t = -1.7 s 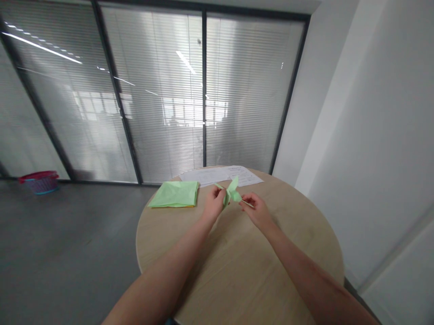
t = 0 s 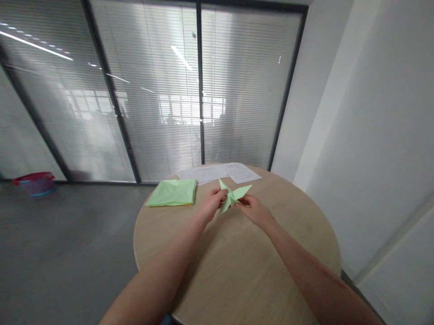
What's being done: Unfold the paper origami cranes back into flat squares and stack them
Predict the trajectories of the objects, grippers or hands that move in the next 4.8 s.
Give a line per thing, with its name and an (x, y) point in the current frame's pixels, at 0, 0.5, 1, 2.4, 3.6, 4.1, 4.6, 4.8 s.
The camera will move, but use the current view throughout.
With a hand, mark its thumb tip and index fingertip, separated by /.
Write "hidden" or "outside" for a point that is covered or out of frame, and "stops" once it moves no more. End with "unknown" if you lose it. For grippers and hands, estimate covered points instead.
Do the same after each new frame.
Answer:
left hand: (230, 191)/(228, 195) (232, 198)/(231, 196) (236, 196)/(236, 196) (224, 190)/(225, 192) (219, 185)/(219, 189) (220, 191)/(221, 193) (223, 194)/(220, 197) (221, 194)/(220, 197)
right hand: (235, 204)/(231, 201) (235, 206)/(231, 202) (237, 200)/(239, 200) (242, 197)/(239, 198) (251, 188)/(245, 189) (244, 198)/(240, 196) (245, 192)/(246, 194) (246, 192)/(246, 195)

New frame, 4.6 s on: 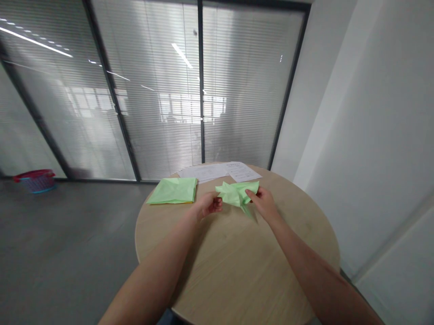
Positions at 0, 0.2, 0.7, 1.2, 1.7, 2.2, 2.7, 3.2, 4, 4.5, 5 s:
left hand: (223, 192)/(221, 196) (221, 192)/(221, 195) (237, 200)/(235, 180) (231, 198)/(230, 177) (230, 202)/(233, 200) (230, 206)/(234, 197) (225, 195)/(226, 193) (225, 201)/(229, 192) (232, 199)/(233, 201) (234, 202)/(236, 204) (228, 198)/(231, 200)
right hand: (246, 191)/(246, 193) (246, 191)/(247, 193) (246, 192)/(247, 196) (251, 187)/(249, 189) (250, 189)/(252, 192) (250, 188)/(254, 192) (245, 196)/(245, 186) (247, 195)/(245, 191) (248, 199)/(242, 194) (245, 197)/(242, 199) (246, 195)/(245, 194)

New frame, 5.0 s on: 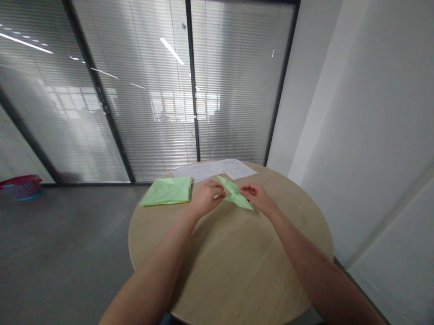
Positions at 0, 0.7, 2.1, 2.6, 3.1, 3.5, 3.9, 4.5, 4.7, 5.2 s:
light green origami crane paper: (235, 194) (239, 194) (234, 187) (231, 187) (231, 187) (233, 187) (233, 188) (229, 190) stops
left hand: (223, 195)/(227, 198) (225, 194)/(227, 196) (233, 196)/(227, 185) (226, 193)/(216, 177) (222, 190)/(222, 182) (222, 192)/(228, 187) (224, 192)/(230, 189) (221, 189)/(224, 191) (221, 188)/(223, 191) (218, 188)/(220, 192)

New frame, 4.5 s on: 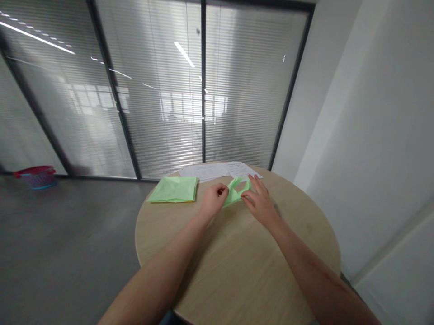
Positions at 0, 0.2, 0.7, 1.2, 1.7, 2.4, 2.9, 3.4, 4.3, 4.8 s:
light green origami crane paper: (235, 192) (234, 192) (233, 191) (231, 186) (233, 184) (234, 190) (234, 186) (238, 205) (238, 209) (239, 210)
left hand: (227, 190)/(229, 193) (227, 189)/(229, 193) (224, 189)/(226, 194) (222, 187)/(222, 187) (222, 188)/(221, 187) (225, 198)/(226, 189) (216, 190)/(218, 193) (223, 206)/(224, 201) (234, 210)/(229, 201) (231, 206)/(223, 195)
right hand: (244, 197)/(242, 198) (244, 197)/(242, 198) (244, 197)/(241, 199) (243, 198)/(240, 198) (243, 197)/(242, 198) (240, 201)/(239, 203) (241, 206)/(239, 209) (242, 208)/(242, 203) (241, 206)/(246, 201) (246, 203)/(253, 197)

